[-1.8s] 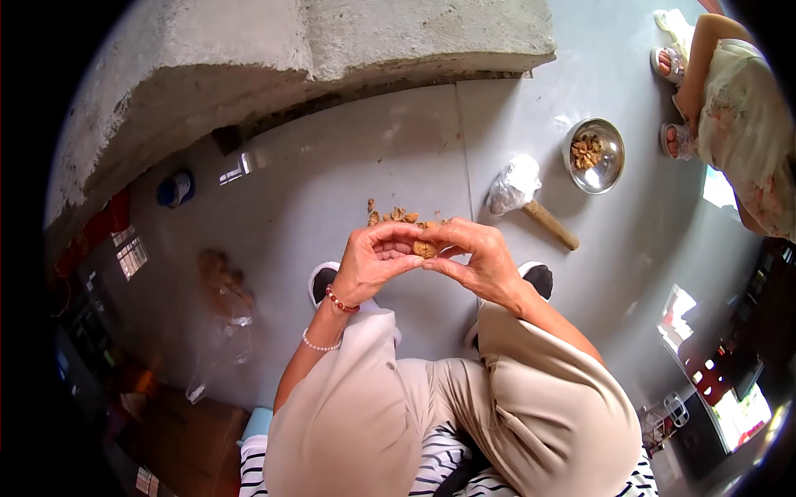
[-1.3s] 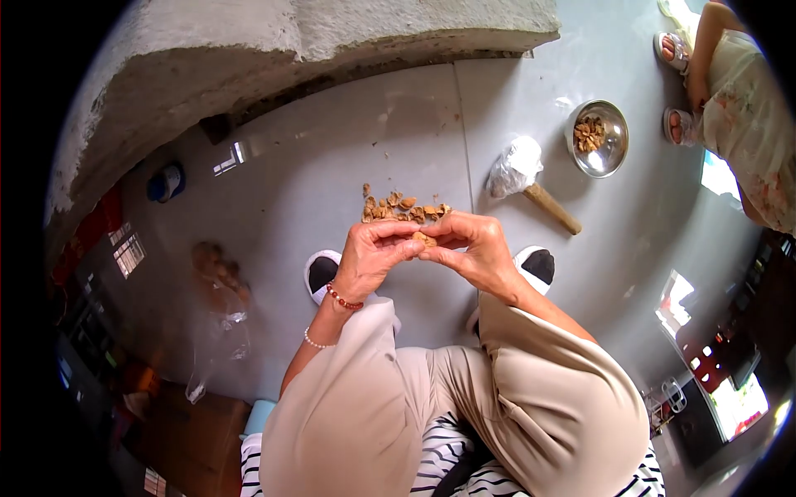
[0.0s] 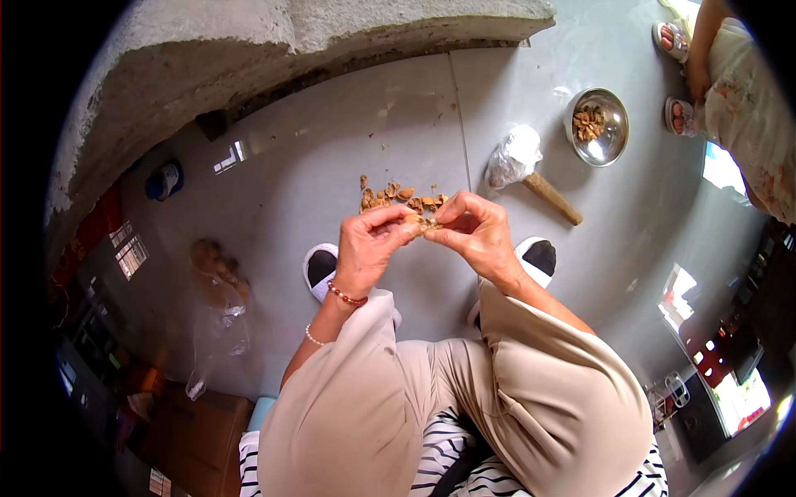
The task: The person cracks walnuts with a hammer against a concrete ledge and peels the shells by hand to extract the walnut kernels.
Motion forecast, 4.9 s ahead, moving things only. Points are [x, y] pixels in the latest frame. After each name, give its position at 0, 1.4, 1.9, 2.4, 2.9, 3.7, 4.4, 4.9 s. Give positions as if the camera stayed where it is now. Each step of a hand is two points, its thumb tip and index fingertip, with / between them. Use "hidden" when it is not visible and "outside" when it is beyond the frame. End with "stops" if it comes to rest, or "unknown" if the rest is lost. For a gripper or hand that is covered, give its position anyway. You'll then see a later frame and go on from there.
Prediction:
cracked brown walnut: [420, 226] [406, 223] [403, 224] [399, 226] [399, 225] [371, 217] [400, 223] [407, 229]
left hand: [413, 224]/[414, 214] [415, 224]/[420, 209] [418, 223]/[421, 209] [415, 228]/[419, 211] [412, 222]/[419, 210] [360, 190]/[389, 190] [393, 230]/[399, 209] [404, 229]/[410, 218]
right hand: [429, 231]/[436, 220] [432, 219]/[425, 209] [438, 216]/[436, 209] [427, 219]/[431, 212] [429, 211]/[430, 211] [526, 163]/[532, 145] [401, 239]/[408, 215] [406, 238]/[415, 227]

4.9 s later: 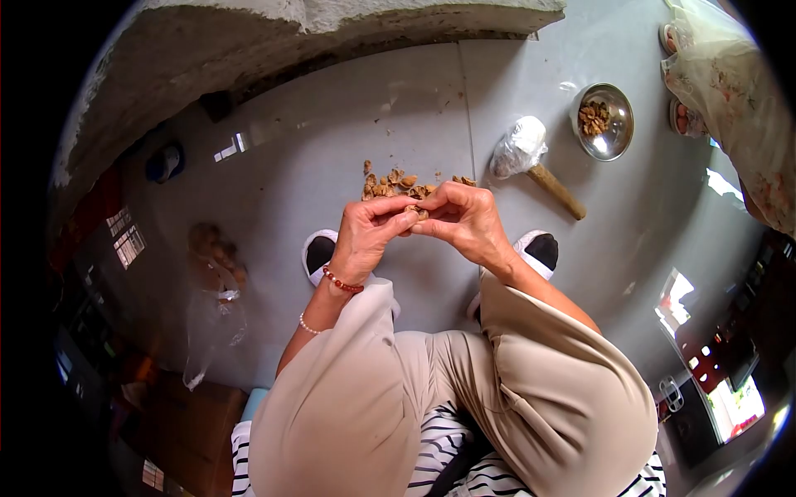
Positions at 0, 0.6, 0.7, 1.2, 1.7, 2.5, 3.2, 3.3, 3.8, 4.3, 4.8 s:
cracked brown walnut: [417, 214] [418, 209] [418, 209] [412, 212] [413, 208] [415, 205] [412, 205] [415, 202] [427, 200] [421, 211] [422, 210]
left hand: [413, 214]/[419, 203] [398, 199]/[414, 193] [390, 194]/[411, 190] [396, 200]/[416, 195] [401, 212]/[412, 198] [400, 198]/[416, 195] [398, 195]/[419, 191] [398, 197]/[419, 192] [403, 203]/[412, 180] [412, 209]/[419, 198] [411, 207]/[419, 198]
right hand: [415, 223]/[425, 212] [427, 220]/[427, 202] [430, 219]/[428, 200] [423, 223]/[420, 193] [420, 215]/[420, 199] [424, 208]/[426, 196] [426, 211]/[424, 198] [429, 208]/[426, 194] [435, 205]/[431, 191] [428, 214]/[424, 202] [429, 214]/[428, 204]

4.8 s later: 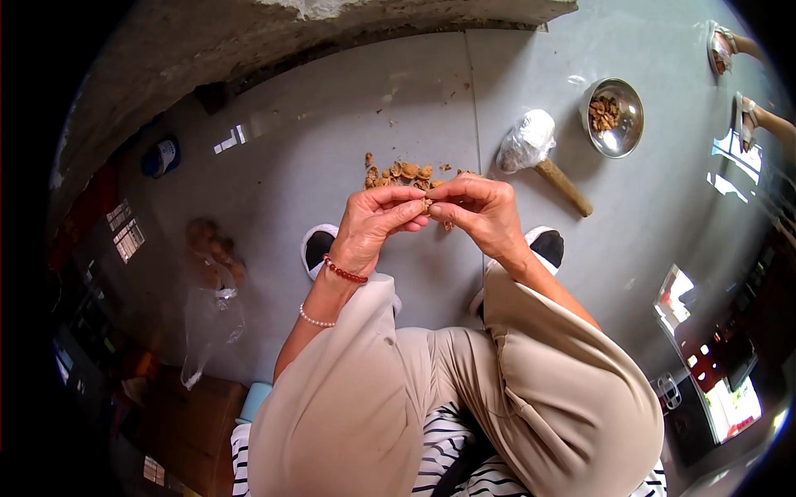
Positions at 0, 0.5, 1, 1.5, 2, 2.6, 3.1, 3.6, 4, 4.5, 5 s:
right hand: [434, 210]/[433, 199] [435, 209]/[438, 202] [441, 207]/[437, 205] [438, 206]/[437, 208] [440, 201]/[439, 209] [439, 204]/[439, 214] [428, 213]/[433, 201] [433, 213]/[435, 205] [437, 215]/[436, 205] [436, 214]/[436, 204] [438, 208]/[439, 197]

